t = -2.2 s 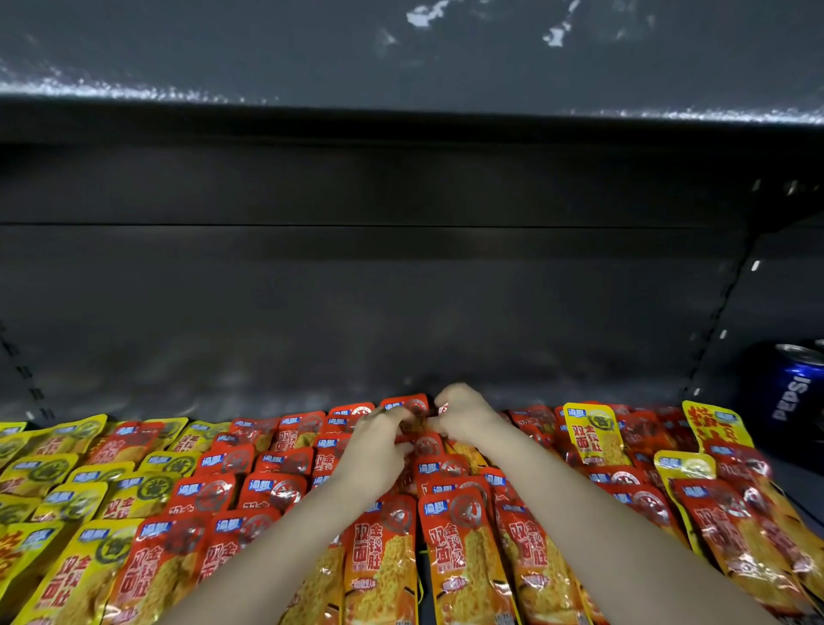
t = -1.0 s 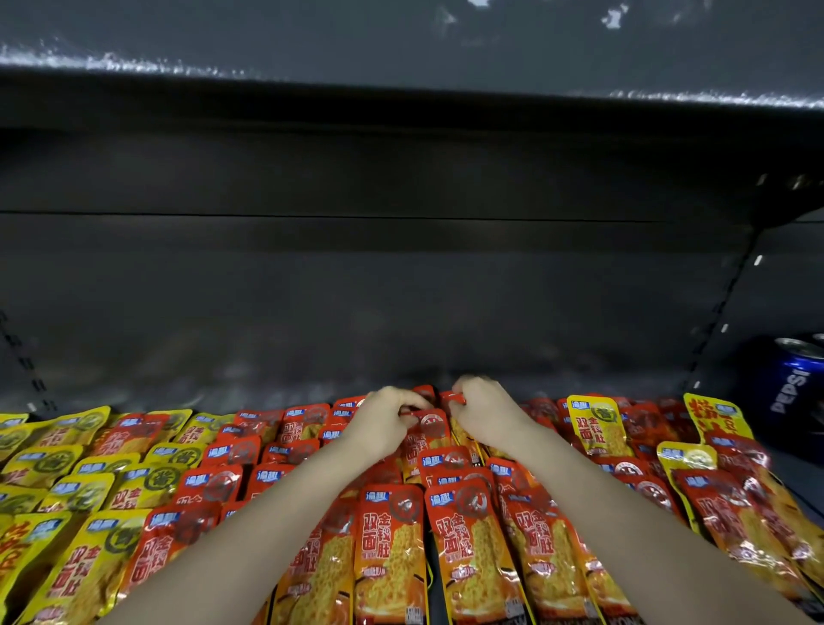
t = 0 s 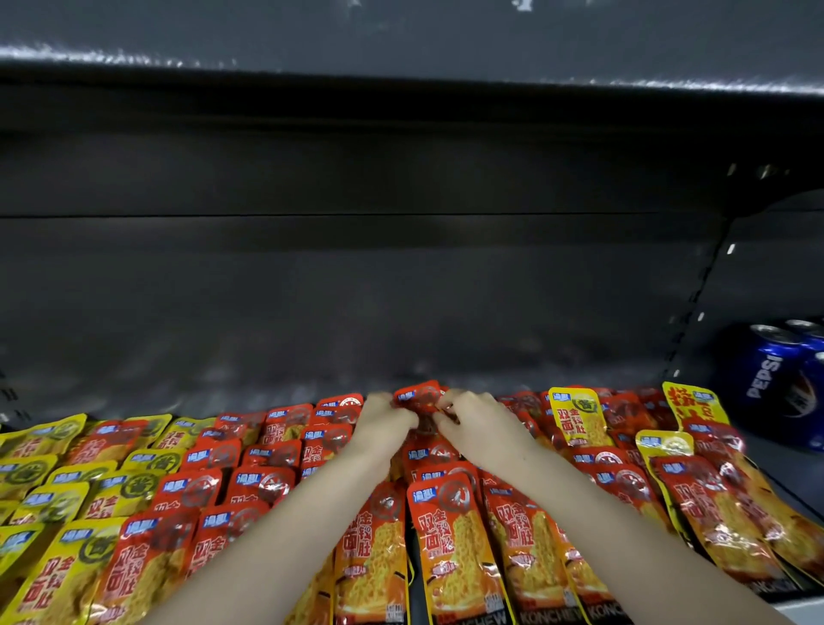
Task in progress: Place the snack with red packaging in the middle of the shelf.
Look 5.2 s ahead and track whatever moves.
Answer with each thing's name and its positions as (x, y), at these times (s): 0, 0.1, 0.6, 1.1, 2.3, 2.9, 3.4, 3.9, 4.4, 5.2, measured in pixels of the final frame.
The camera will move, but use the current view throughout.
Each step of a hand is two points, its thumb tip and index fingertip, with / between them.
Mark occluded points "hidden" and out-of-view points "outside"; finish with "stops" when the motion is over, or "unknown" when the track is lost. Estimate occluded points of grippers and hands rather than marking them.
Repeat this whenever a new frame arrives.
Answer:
red snack packet: (424, 405) (424, 404) (429, 411) (428, 407) (436, 411) (455, 402) (420, 507) (395, 561) (393, 559) (385, 575)
red snack packet: (372, 557) (372, 557) (372, 557) (372, 557) (372, 557) (379, 544) (372, 517) hidden hidden hidden
red snack packet: (408, 437) (407, 438) (400, 441) (402, 431) (392, 446) hidden hidden hidden hidden hidden
left hand: (411, 421)/(414, 403) (410, 421)/(418, 408) (345, 410)/(366, 401) (386, 415)/(386, 405) (381, 414)/(388, 401) (384, 473)/(380, 463) (380, 441)/(384, 431) (348, 572)/(354, 524) (378, 594)/(362, 480) (347, 568)/(379, 473)
right hand: (434, 407)/(436, 404) (432, 414)/(435, 403) (443, 417)/(450, 417) (454, 411)/(452, 410) (465, 403)/(458, 404) (482, 399)/(477, 403) (442, 486)/(436, 481) (425, 538)/(418, 533) (391, 579)/(404, 543) (362, 605)/(365, 514)

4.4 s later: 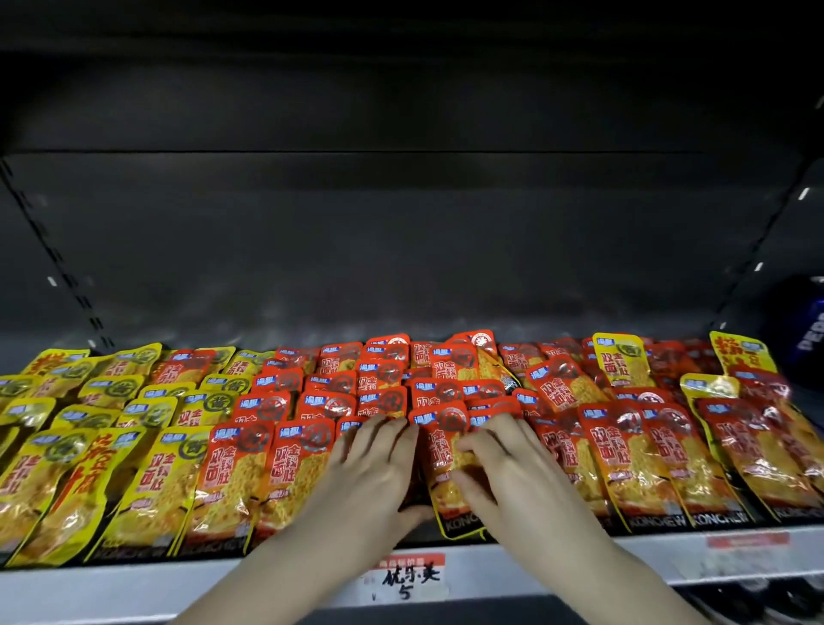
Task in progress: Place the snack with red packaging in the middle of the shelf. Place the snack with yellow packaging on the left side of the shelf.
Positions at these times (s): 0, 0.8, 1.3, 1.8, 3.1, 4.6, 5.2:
yellow snack packet: (623, 361) (623, 361) (623, 361) (623, 361) (617, 359) (291, 350) (142, 404)
left hand: (438, 496)/(420, 403) (412, 473)/(436, 398) (441, 419)/(460, 391) (522, 406)/(522, 375) (589, 357)/(590, 343) (279, 342)/(267, 326) (133, 394)/(119, 371)
right hand: (450, 484)/(459, 458) (427, 501)/(423, 432) (436, 454)/(441, 420) (530, 410)/(517, 396) (638, 357)/(640, 329) (294, 341)/(310, 358) (153, 378)/(158, 379)

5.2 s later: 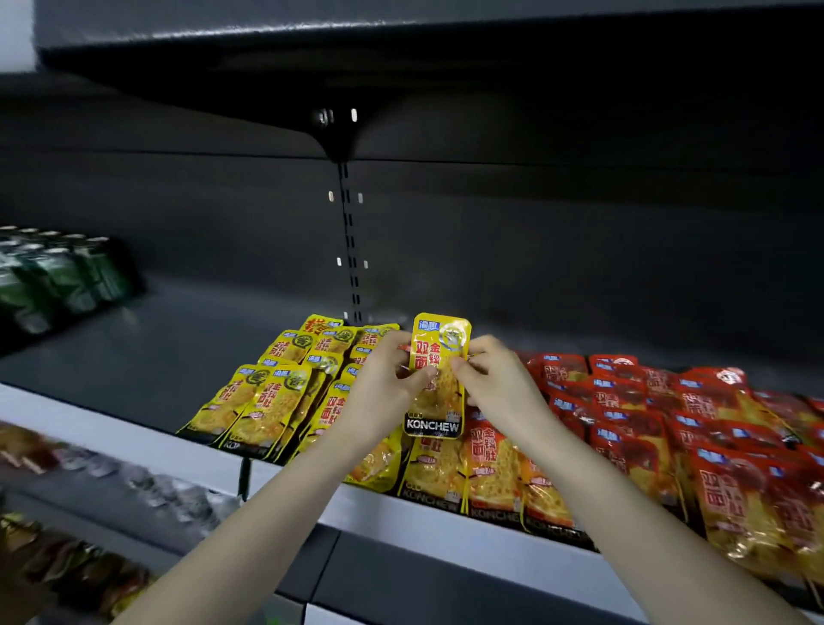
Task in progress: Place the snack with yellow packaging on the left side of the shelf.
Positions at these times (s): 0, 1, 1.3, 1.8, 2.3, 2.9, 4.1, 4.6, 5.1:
yellow snack packet: (438, 375) (377, 402) (373, 405) (343, 419) (344, 425) (339, 423) (330, 417) stops
left hand: (435, 365)/(431, 344) (340, 447)/(357, 376) (340, 432)/(360, 365) (324, 382)/(342, 359) (343, 399)/(359, 367) (349, 407)/(358, 364) (341, 397)/(342, 364) stops
right hand: (448, 354)/(452, 357) (388, 386)/(404, 344) (382, 388)/(398, 344) (352, 404)/(375, 361) (385, 379)/(385, 375) (394, 371)/(381, 380) (370, 388)/(366, 374) (376, 391)/(377, 364) (377, 370)/(377, 363)

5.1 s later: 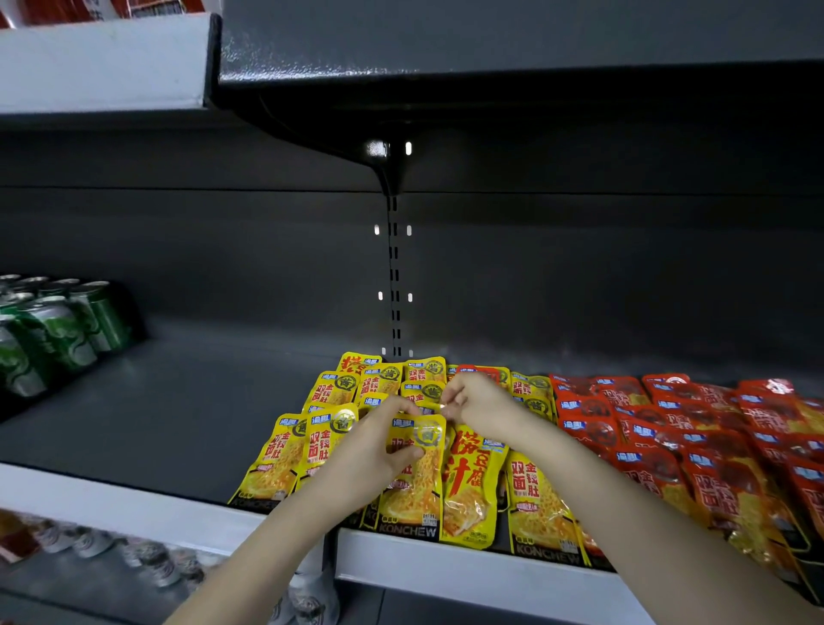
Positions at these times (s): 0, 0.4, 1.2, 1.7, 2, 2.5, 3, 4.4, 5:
left hand: (424, 442)/(422, 413) (427, 438)/(428, 401) (419, 434)/(422, 406) (423, 435)/(431, 407) (418, 434)/(426, 393) (360, 440)/(343, 404) (377, 454)/(366, 397) (383, 440)/(368, 399) (385, 441)/(363, 407)
right hand: (440, 408)/(441, 401) (442, 386)/(433, 388) (440, 427)/(449, 439) (425, 395)/(430, 406) (429, 386)/(432, 402) (392, 479)/(390, 415) (387, 406)/(390, 400) (393, 399)/(395, 395) (413, 398)/(411, 381)

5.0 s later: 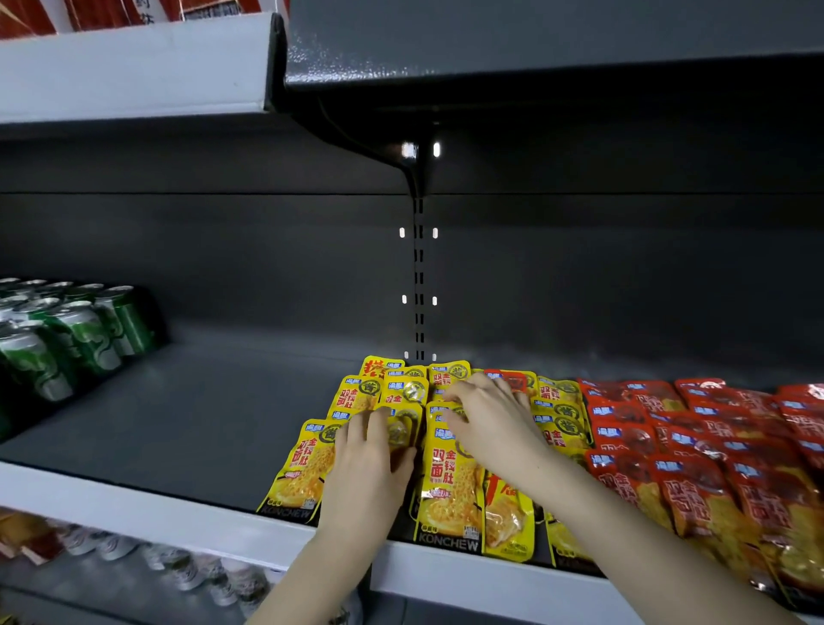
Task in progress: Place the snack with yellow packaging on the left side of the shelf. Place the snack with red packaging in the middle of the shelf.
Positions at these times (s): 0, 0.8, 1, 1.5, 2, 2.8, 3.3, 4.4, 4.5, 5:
yellow snack packet: (452, 483) (450, 485) (450, 485) (400, 470) (399, 473) (451, 476) hidden (432, 474) (432, 474) hidden
left hand: (414, 448)/(391, 413) (386, 483)/(396, 426) (394, 478)/(403, 425) (347, 461)/(382, 427) (378, 454)/(376, 431) (459, 457)/(459, 417) (480, 480)/(484, 447) (680, 468)/(684, 441) (720, 464)/(721, 437) outside
right hand: (443, 405)/(440, 387) (433, 458)/(439, 397) (437, 441)/(433, 402) (407, 406)/(396, 394) (424, 414)/(400, 391) (488, 418)/(474, 392) (502, 479)/(499, 432) (725, 483)/(712, 451) (764, 495)/(755, 466) outside

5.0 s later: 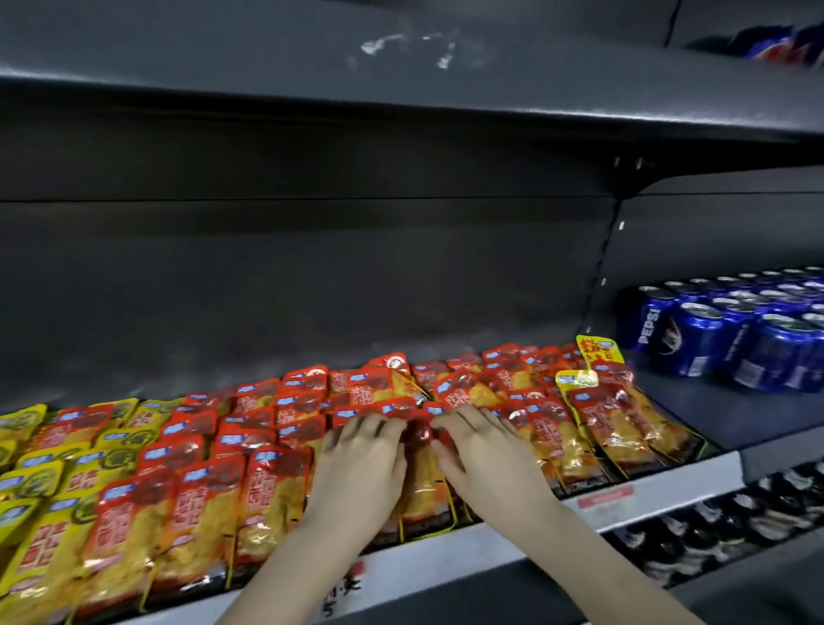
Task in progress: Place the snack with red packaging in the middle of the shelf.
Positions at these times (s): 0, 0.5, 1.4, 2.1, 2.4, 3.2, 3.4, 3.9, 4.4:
red snack packet: (466, 393) (466, 393) (479, 392) (492, 379) (489, 383) (491, 386) (489, 386) (485, 389) (477, 392)
left hand: (400, 443)/(407, 416) (435, 450)/(429, 419) (466, 405)/(454, 376) (480, 384)/(483, 352) (480, 386)/(485, 362) (524, 412)/(485, 353) (519, 411)/(482, 353) (507, 402)/(473, 360) (538, 467)/(500, 390)
right hand: (439, 438)/(434, 434) (477, 431)/(474, 407) (494, 402)/(490, 384) (509, 402)/(499, 393) (507, 404)/(494, 395) (535, 421)/(517, 386) (539, 422)/(517, 383) (523, 398)/(502, 379) (506, 382)/(498, 386)

